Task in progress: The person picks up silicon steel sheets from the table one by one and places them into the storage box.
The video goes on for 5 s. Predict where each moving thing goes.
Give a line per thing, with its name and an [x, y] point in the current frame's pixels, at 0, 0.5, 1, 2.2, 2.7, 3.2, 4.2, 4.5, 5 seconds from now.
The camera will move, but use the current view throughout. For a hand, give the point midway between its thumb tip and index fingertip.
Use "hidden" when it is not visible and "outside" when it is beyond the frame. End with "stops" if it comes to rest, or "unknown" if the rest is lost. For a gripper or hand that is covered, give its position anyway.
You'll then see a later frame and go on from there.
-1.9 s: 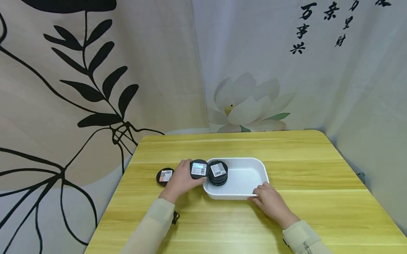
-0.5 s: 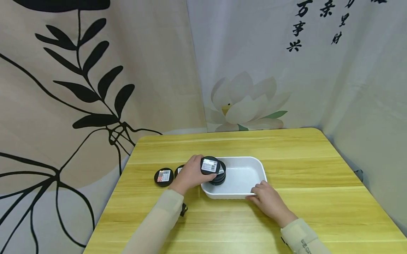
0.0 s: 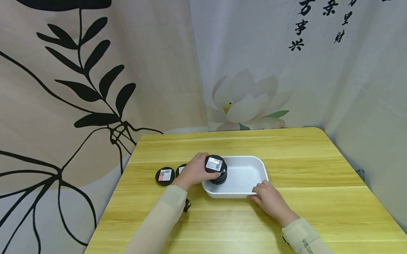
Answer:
black round steel disc with label: [214, 164] [218, 166] [221, 166] [228, 166] [233, 166] [234, 166] [238, 164] [240, 163] [242, 164]
left hand: [211, 164] [215, 166] [217, 166] [225, 167] [229, 166] [231, 166] [235, 164] [236, 164] [239, 164]

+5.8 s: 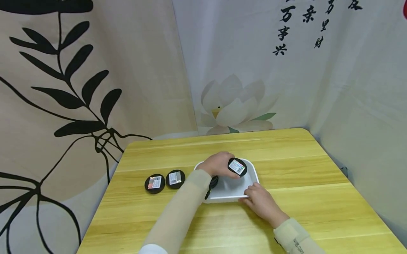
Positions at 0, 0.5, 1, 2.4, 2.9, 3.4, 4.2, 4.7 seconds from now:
black round steel disc with label: [237, 167] [238, 168] [239, 170] [240, 174] stops
left hand: [234, 169] [234, 171] [235, 172] [235, 176] [235, 177] [234, 180] stops

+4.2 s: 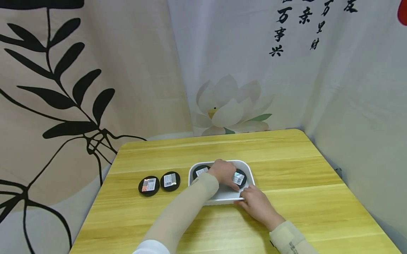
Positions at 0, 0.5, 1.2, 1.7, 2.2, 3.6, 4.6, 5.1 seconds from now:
left hand: [230, 183] [231, 183] [229, 183] [228, 183] [226, 180] [224, 170] [224, 175] [221, 179]

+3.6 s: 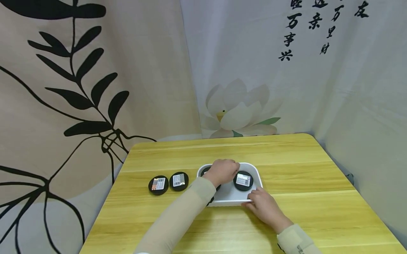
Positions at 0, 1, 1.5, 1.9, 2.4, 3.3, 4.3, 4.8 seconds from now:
left hand: [232, 172] [232, 176] [229, 180] [226, 180] [224, 181] [218, 183] [205, 181] [198, 179]

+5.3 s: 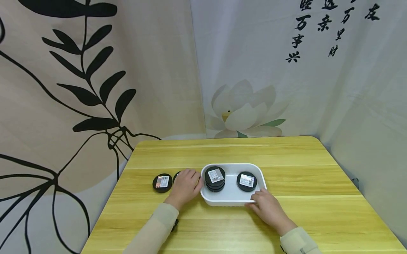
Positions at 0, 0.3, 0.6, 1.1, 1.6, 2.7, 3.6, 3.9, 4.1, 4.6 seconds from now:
left hand: [197, 177] [194, 177] [192, 176] [189, 177] [186, 179] [180, 178] [179, 179] stops

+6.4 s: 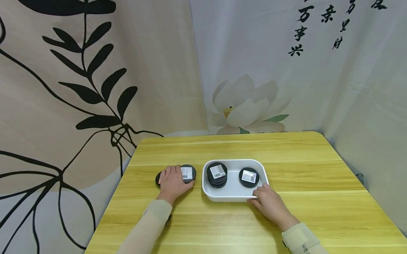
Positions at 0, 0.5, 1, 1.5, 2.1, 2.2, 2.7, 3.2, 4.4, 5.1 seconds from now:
black round steel disc with label: [186, 174] [186, 173] [184, 173] [186, 172] [188, 170] [189, 170] [190, 169] [193, 168] [199, 167] [204, 166]
left hand: [182, 175] [182, 174] [181, 173] [183, 172] [184, 170] [185, 170] [186, 169] [189, 168] [195, 166] [200, 166]

